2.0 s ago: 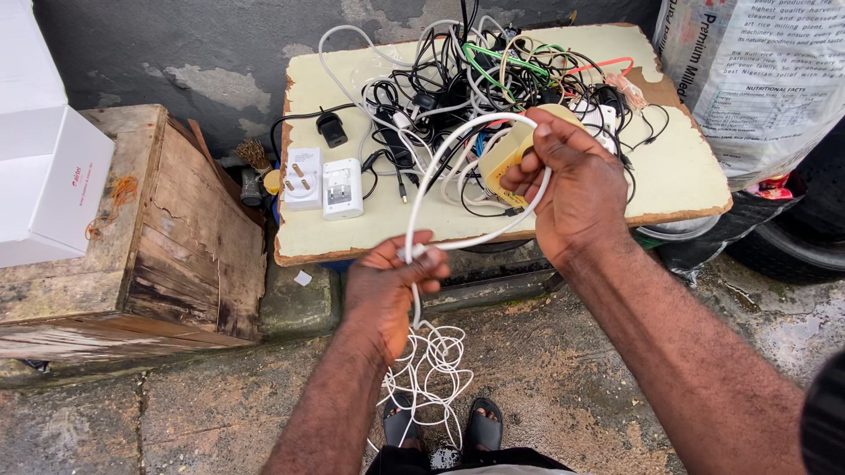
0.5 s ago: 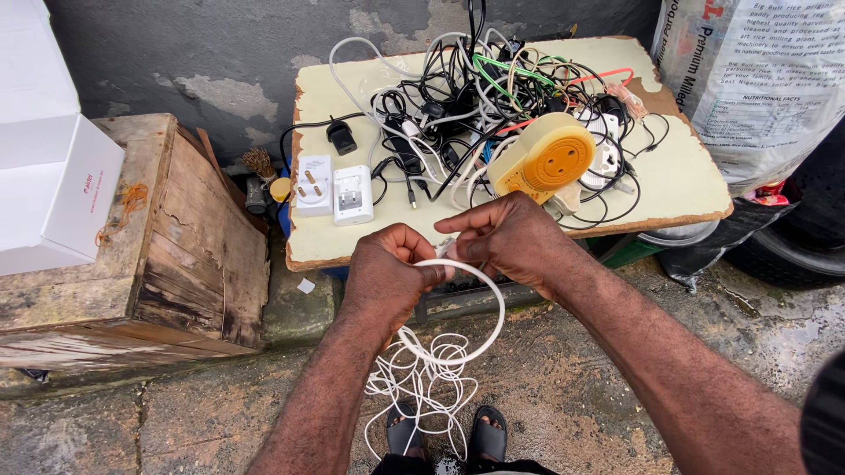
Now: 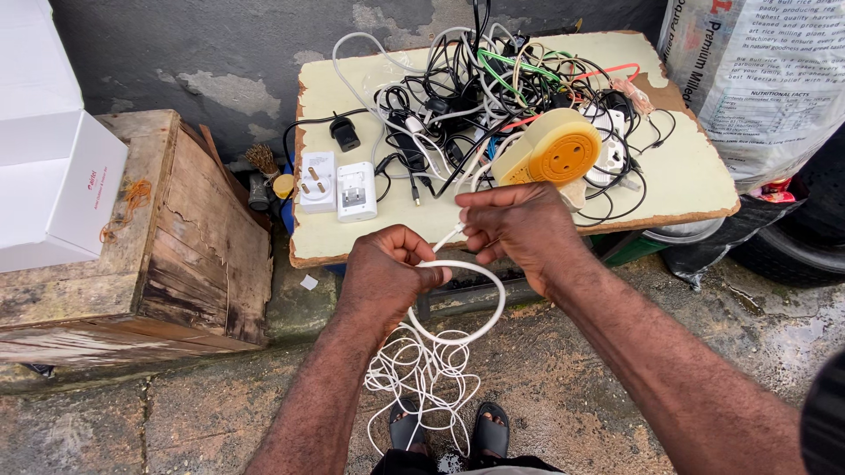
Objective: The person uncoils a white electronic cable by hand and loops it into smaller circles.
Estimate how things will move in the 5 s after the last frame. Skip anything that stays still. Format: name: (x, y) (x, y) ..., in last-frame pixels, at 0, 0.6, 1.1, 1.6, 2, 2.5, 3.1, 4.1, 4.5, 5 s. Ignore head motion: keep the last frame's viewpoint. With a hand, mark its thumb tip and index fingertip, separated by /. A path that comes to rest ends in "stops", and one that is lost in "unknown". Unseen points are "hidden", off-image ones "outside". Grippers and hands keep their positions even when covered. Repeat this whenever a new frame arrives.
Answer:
white ethernet cable: (442, 340) (431, 312) (422, 312) (434, 329) (438, 334) (443, 313) (437, 285) (411, 226) (418, 228) (428, 246)
left hand: (447, 276)/(433, 263) (421, 235)/(416, 231) (420, 252)/(417, 241) (423, 264)/(417, 243) (428, 264)/(425, 254) (441, 255)/(433, 246) (441, 252)/(441, 243) (407, 225)/(402, 208) (381, 196)/(381, 170) (390, 211)/(390, 173)
right hand: (467, 220)/(458, 209) (465, 262)/(446, 236) (467, 235)/(458, 207) (454, 263)/(446, 236) (460, 238)/(449, 228) (472, 233)/(458, 210) (448, 267)/(453, 256) (485, 177)/(477, 160) (470, 207)/(462, 179) (477, 205)/(461, 167)

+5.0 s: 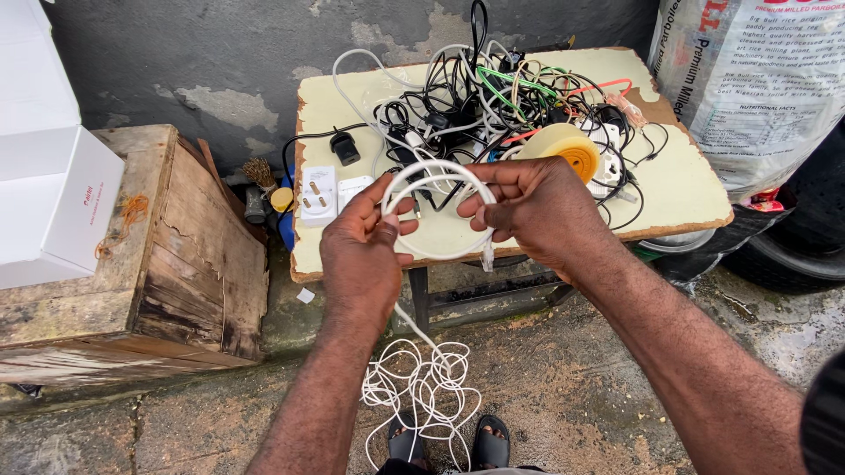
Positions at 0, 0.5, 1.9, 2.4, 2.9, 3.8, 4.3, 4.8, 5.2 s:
white ethernet cable: (429, 256) (405, 291) (418, 312) (411, 286) (416, 322) (421, 322) (425, 326) (425, 323) (409, 322)
left hand: (390, 222)/(391, 184) (310, 203)/(328, 200) (420, 224)/(416, 195) (425, 222)/(426, 196) (429, 223)/(424, 183) (374, 206)/(393, 240) (397, 214)/(404, 226) (401, 211)/(418, 220) (404, 222)/(415, 219)
right hand: (477, 216)/(461, 179) (493, 224)/(476, 192) (462, 228)/(452, 208) (491, 189)/(479, 170) (467, 219)/(446, 203) (434, 252)/(420, 193) (441, 237)/(433, 210) (441, 243)/(425, 200) (450, 230)/(433, 213)

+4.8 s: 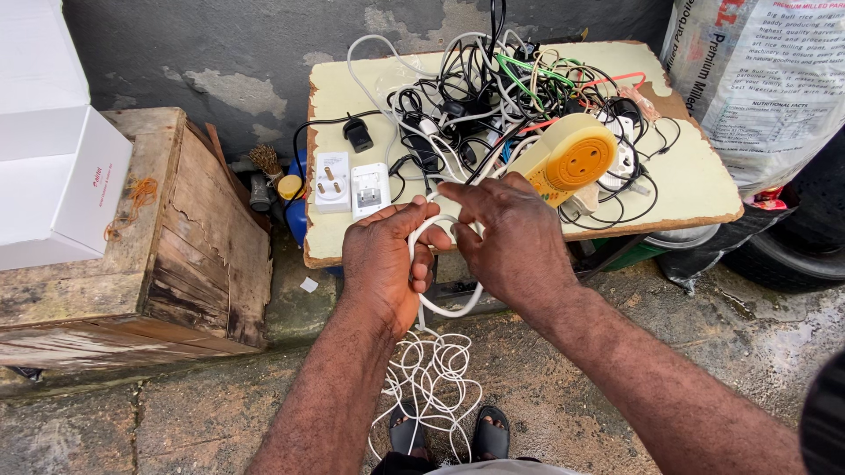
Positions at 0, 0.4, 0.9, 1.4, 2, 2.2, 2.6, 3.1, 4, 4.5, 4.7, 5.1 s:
white ethernet cable: (442, 313) (426, 311) (424, 331) (424, 287) (428, 302) (431, 301) (429, 304) (428, 324) (433, 293) (454, 297) (450, 302) (454, 305)
left hand: (420, 200)/(436, 210) (422, 211)/(431, 208) (444, 251)/(455, 262) (398, 185)/(420, 199) (417, 227)/(389, 188) (432, 222)/(393, 169) (412, 226)/(389, 209) (430, 249)/(423, 242) (440, 215)/(453, 203) (428, 206)/(448, 200) (436, 218)/(443, 214) (451, 239)/(449, 237)
right hand: (460, 233)/(445, 189) (469, 220)/(453, 202) (518, 180)/(509, 169) (466, 227)/(448, 226) (449, 265)/(451, 182) (437, 262)/(437, 188) (460, 229)/(448, 221) (494, 219)/(490, 194) (553, 208)/(536, 191) (496, 245)/(483, 229) (483, 261)/(481, 220) (482, 259)/(489, 195)

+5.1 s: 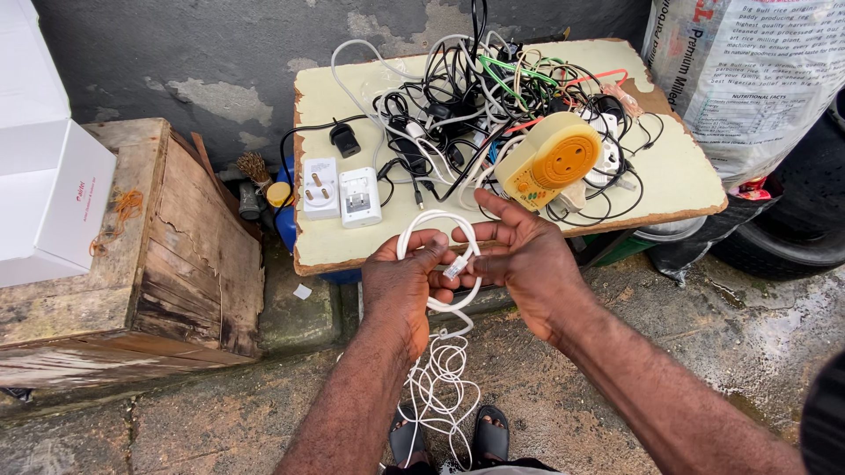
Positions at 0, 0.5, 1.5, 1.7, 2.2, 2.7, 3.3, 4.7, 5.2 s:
white ethernet cable: (446, 307) (455, 290) (464, 258) (465, 271) (465, 254) (451, 249) (464, 250) (453, 272) (467, 251)
left hand: (441, 241)/(440, 239) (436, 218)/(448, 229) (431, 216)/(440, 221) (435, 207)/(452, 204) (464, 220)/(459, 215) (441, 211)/(432, 199) (435, 221)/(427, 204) (415, 228)/(416, 195) (415, 231)/(397, 190)
right hand: (472, 261)/(478, 197) (465, 259)/(477, 208) (512, 224)/(494, 198) (495, 255)/(494, 199) (489, 219)/(507, 172) (474, 232)/(472, 204) (512, 222)/(509, 189) (501, 232)/(487, 207) (494, 226)/(491, 205)

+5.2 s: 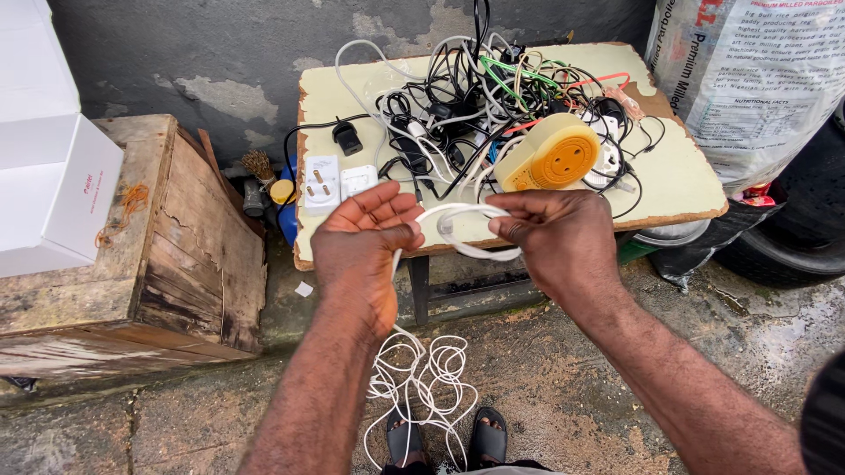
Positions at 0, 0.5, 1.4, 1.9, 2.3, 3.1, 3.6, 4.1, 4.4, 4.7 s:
white ethernet cable: (465, 249) (447, 273) (452, 270) (447, 309) (457, 292) (449, 292) (446, 304) (443, 310) (454, 315) (466, 315)
left hand: (414, 229)/(397, 188) (437, 246)/(436, 235) (457, 245)/(447, 230) (452, 267)/(454, 244) (457, 245)/(464, 239) (433, 211)/(444, 205) (418, 224)/(423, 213) (398, 228)/(401, 217) (432, 238)/(431, 227) (438, 242)/(438, 230)
right hand: (492, 225)/(489, 204) (513, 207)/(505, 188) (457, 246)/(448, 225) (491, 219)/(474, 205) (522, 194)/(506, 178) (495, 242)/(481, 218) (490, 257)/(472, 240) (486, 261)/(470, 232) (483, 270)/(474, 243) (490, 261)/(498, 237)

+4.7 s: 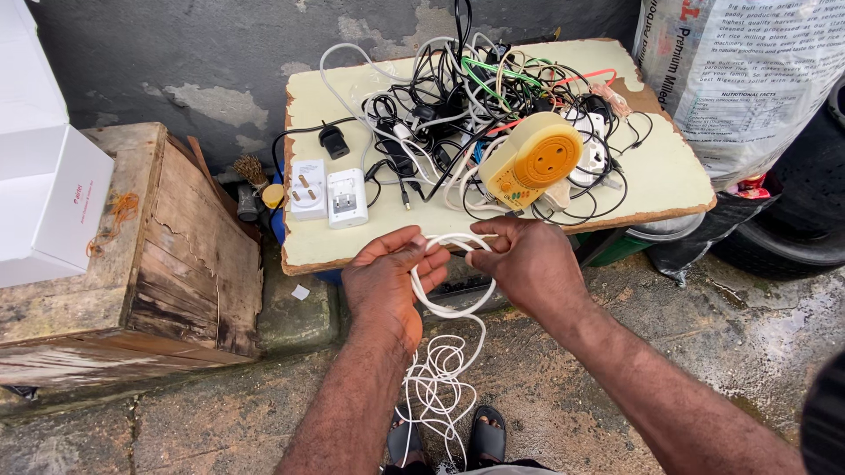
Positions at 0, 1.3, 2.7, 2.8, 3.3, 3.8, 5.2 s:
white ethernet cable: (449, 314) (482, 308) (423, 265) (420, 265) (379, 270) (352, 252) (438, 312)
left hand: (418, 242)/(418, 230) (454, 247)/(461, 243) (412, 267)/(415, 264) (391, 257)/(392, 251) (360, 241)/(349, 220) (278, 229)/(273, 213) (434, 243)/(437, 246)
right hand: (471, 259)/(480, 235) (505, 241)/(495, 218) (469, 207)/(459, 192) (448, 211)/(434, 198) (390, 249)/(398, 219) (404, 232)/(404, 204) (485, 236)/(467, 209)

